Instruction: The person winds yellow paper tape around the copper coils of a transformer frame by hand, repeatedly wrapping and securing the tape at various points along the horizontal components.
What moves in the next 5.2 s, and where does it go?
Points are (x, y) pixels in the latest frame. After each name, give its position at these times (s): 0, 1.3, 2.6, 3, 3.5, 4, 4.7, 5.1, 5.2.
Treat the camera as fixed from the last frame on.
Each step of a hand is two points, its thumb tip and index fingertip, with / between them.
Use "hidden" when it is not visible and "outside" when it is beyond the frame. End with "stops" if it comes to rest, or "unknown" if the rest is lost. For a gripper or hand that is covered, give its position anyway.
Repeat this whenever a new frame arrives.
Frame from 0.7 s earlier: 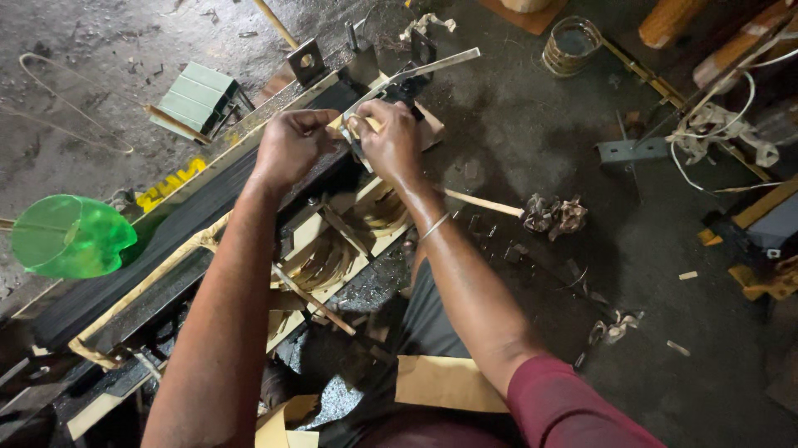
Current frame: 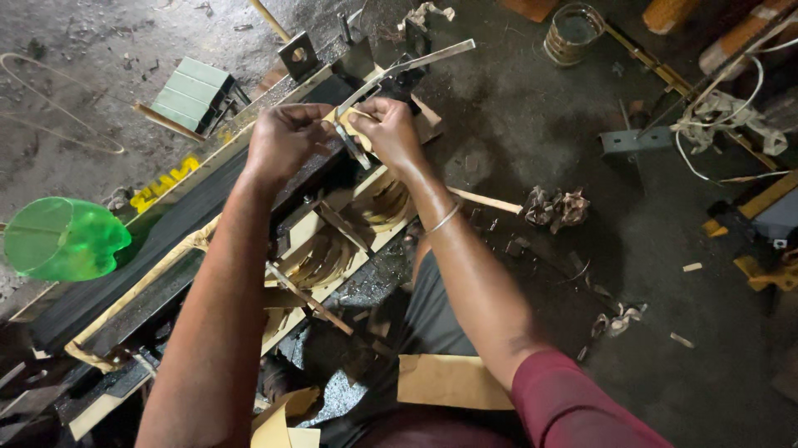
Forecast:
small strip of yellow paper tape: (349, 121) (356, 118) (356, 117) (357, 108) (331, 92) (343, 89) (354, 119) (359, 125) (363, 127)
left hand: (326, 127)/(332, 113) (341, 117)/(336, 118) (338, 121)/(332, 119) (340, 119)/(333, 119) (337, 113)/(330, 115) (344, 117)/(347, 104) (344, 129)/(353, 118) (348, 131)/(357, 120) (349, 133)/(361, 123)
right hand: (351, 115)/(352, 114) (357, 108)/(373, 109) (352, 132)/(352, 99) (354, 119)/(355, 98) (340, 86)/(345, 80) (368, 72)/(377, 72) (360, 120)/(362, 117) (368, 118)/(370, 122) (369, 117)/(372, 123)

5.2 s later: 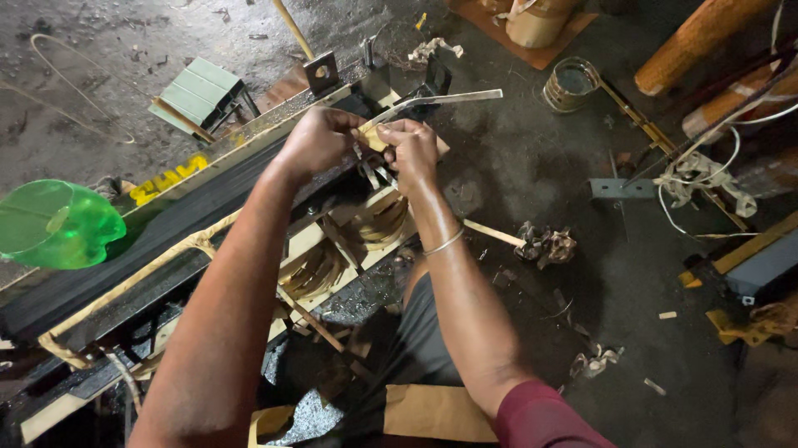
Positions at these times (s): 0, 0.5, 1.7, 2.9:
small strip of yellow paper tape: (372, 136) (372, 138) (379, 122) (372, 118)
left hand: (357, 140)/(369, 131) (367, 126)/(369, 127) (366, 116)/(371, 127) (357, 105)/(367, 111)
right hand: (378, 126)/(381, 133) (381, 128)/(380, 132) (88, 254)/(19, 235) (98, 224)/(75, 229)

